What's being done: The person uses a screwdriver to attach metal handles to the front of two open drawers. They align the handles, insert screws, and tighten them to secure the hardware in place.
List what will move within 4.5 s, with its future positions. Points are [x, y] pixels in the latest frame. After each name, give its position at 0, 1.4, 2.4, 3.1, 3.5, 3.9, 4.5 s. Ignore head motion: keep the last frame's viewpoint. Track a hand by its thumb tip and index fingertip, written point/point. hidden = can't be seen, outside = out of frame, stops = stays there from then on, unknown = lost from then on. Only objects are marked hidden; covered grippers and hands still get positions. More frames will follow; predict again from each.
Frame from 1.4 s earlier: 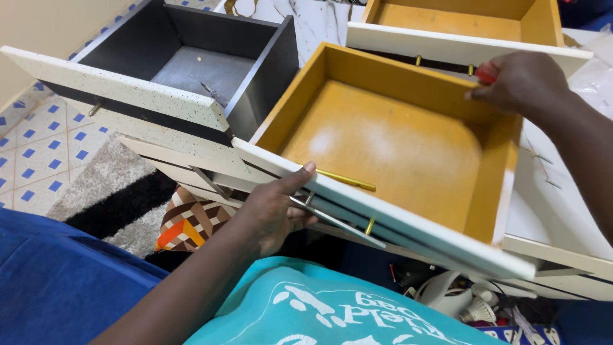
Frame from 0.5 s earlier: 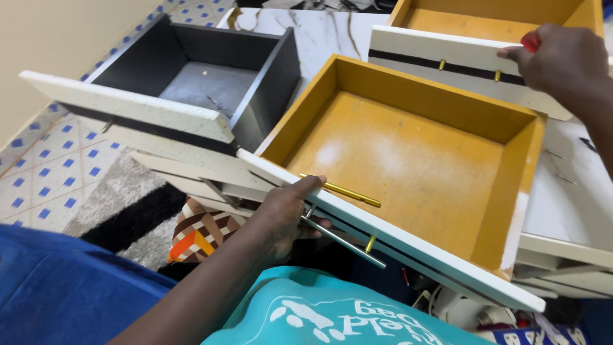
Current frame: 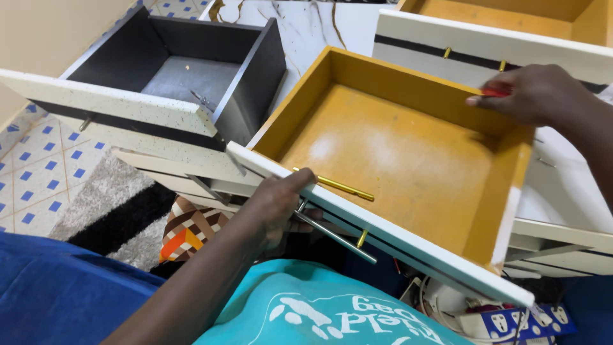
yellow drawer with white front: [388, 171] [402, 164] [389, 168] [398, 166] [402, 164] [388, 160] [383, 161]
red-handled screwdriver: [494, 93] [530, 149] [369, 156] [370, 169] [372, 173] [359, 168] [363, 175]
silver bar handle: [335, 237] [285, 168] [275, 158] [280, 157] [285, 159] [277, 150] [278, 154]
left hand: [314, 178]/[319, 188] [284, 164]/[292, 169] [316, 205]/[291, 199] [331, 196]/[285, 191] [327, 201]/[307, 196] [325, 207]/[301, 206] [322, 213]/[290, 205]
right hand: [472, 105]/[493, 92] [505, 155]/[528, 160] [398, 148]/[394, 160] [368, 183]/[370, 173] [373, 176]/[361, 168] [370, 181]/[351, 172] [374, 190]/[353, 174]

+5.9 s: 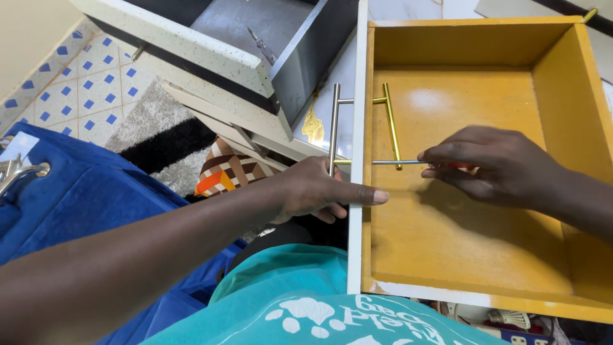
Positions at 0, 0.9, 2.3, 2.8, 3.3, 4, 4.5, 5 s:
yellow drawer with white front: [469, 163] [467, 164] [481, 174] [470, 166] [458, 169] [462, 168] stops
red-handled screwdriver: [431, 164] [433, 170] [400, 166] [368, 144] [343, 95] [340, 93] [342, 95] [348, 93]
silver bar handle: [334, 129] [332, 130] [331, 137] [322, 135] stops
left hand: [382, 201]/[359, 201] [358, 171]/[354, 190] [331, 149]/[330, 160] [324, 148]/[324, 154] [316, 132]/[324, 149] [297, 138]/[313, 150] [311, 129]/[324, 140] [289, 142]/[292, 143]
right hand: [431, 181]/[424, 160] [418, 188]/[416, 168] [367, 182]/[372, 156] [325, 159]/[367, 149] [310, 187]/[363, 97] [316, 189]/[364, 99] [320, 196]/[363, 108] [321, 189]/[372, 106]

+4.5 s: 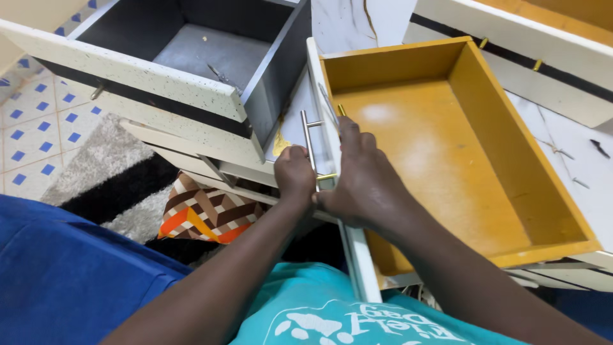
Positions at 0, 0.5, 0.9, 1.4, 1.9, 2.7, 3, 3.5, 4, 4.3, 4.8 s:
yellow drawer with white front: [436, 161] [438, 158] [438, 161] [439, 160] [451, 154] [461, 154] [458, 150] [459, 148] [451, 161] [450, 161] [444, 157]
red-handled screwdriver: [330, 107] [335, 106] [336, 102] [359, 148] [392, 144] [432, 165] [427, 164] [423, 158] [411, 170] [413, 173] [402, 169]
silver bar handle: [310, 149] [314, 146] [315, 151] [318, 148] [320, 139] [327, 127] stops
left hand: [297, 144]/[309, 153] [284, 154]/[285, 155] [304, 110]/[302, 90] [296, 105]/[296, 97] [368, 142]/[327, 123] [371, 142]/[324, 118] [372, 140]/[325, 117] [373, 139]/[327, 117] [364, 144]/[318, 120] [366, 142]/[324, 119] [369, 136]/[334, 120]
right hand: [319, 198]/[348, 118] [320, 192]/[356, 115] [321, 193]/[357, 115] [326, 186]/[365, 135] [388, 150]/[381, 146] [435, 174]/[423, 159] [431, 173]/[415, 156] [434, 159]/[425, 151] [420, 176]/[402, 170] [415, 176]/[407, 173] [418, 181]/[396, 170]

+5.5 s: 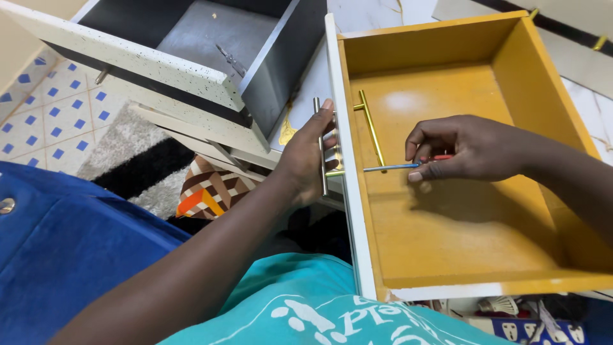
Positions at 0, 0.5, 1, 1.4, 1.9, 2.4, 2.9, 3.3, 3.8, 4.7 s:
yellow drawer with white front: [460, 158] [449, 161] [453, 163] [450, 165] [449, 157] [447, 155] [456, 155] [440, 164] [455, 163] [451, 163]
red-handled screwdriver: [421, 165] [418, 163] [421, 165] [417, 170] [407, 164] [419, 169] [415, 150] [419, 143] [386, 156] [380, 142]
silver bar handle: [321, 146] [315, 145] [316, 147] [314, 149] [319, 143] [322, 139] [318, 139] [314, 141] [318, 134] [316, 127]
left hand: [326, 107]/[342, 119] [317, 103]/[324, 112] [313, 103]/[321, 112] [298, 110]/[318, 127] [308, 118]/[325, 136] [317, 125]/[324, 137] [310, 116]/[324, 134] [301, 104]/[324, 130] [300, 107]/[319, 126] [300, 104]/[321, 120]
right hand: [414, 177]/[410, 165] [407, 174]/[405, 160] [408, 182]/[407, 158] [421, 181]/[427, 161] [426, 181]/[399, 166] [413, 161]/[398, 173] [418, 167]/[418, 152] [400, 165]/[390, 156] [358, 178]/[359, 140] [355, 151]/[354, 156]

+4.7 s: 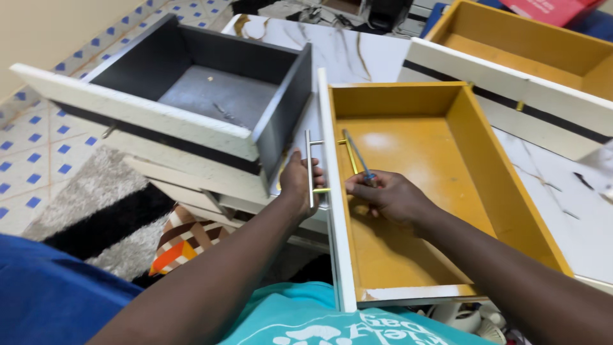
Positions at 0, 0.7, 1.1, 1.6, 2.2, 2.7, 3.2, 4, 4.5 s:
yellow drawer with white front: [426, 196] [430, 185] [418, 187] [430, 191] [429, 185] [426, 187] [422, 188] [417, 188] [417, 189]
red-handled screwdriver: [370, 179] [370, 177] [383, 177] [400, 190] [401, 194] [395, 190] [388, 188] [389, 195] [386, 191]
left hand: [295, 149]/[314, 163] [304, 152]/[321, 168] [291, 171]/[309, 188] [302, 170]/[312, 184] [317, 177]/[321, 186] [303, 139]/[315, 161] [302, 137]/[318, 158] [305, 142]/[319, 162] [304, 145]/[318, 165]
right hand: [350, 187]/[348, 192] [351, 192]/[352, 191] [365, 193]/[363, 195] [391, 201]/[396, 198] [400, 205]/[392, 194] [398, 200]/[386, 185] [404, 202]/[378, 187] [394, 190]/[388, 200] [390, 198]/[378, 188]

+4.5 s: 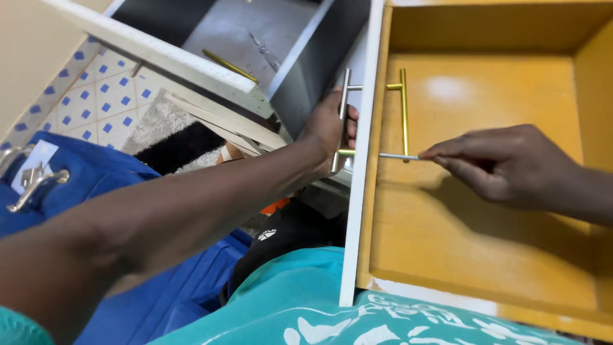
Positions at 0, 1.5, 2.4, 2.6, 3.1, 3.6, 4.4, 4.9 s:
yellow drawer with white front: [488, 158] [489, 153] [503, 167] [497, 163] [489, 175] [490, 175] [496, 180] [488, 196]
red-handled screwdriver: [436, 159] [427, 163] [461, 132] [479, 125] [479, 125] [464, 143] [381, 186] [385, 194]
silver bar handle: [341, 121] [339, 119] [341, 123] [330, 125] stops
left hand: [333, 86]/[348, 115] [338, 104]/[344, 120] [331, 91]/[352, 120] [331, 86]/[341, 120] [334, 105]/[347, 132] [320, 153]/[327, 142] [324, 157]/[331, 161] [335, 169]/[334, 174]
right hand: [441, 169]/[425, 153] [429, 169]/[420, 165] [440, 146]/[460, 155] [443, 154]/[465, 144] [451, 148]/[469, 140] [433, 163]/[449, 158] [329, 215]/[377, 186] [337, 220]/[377, 195]

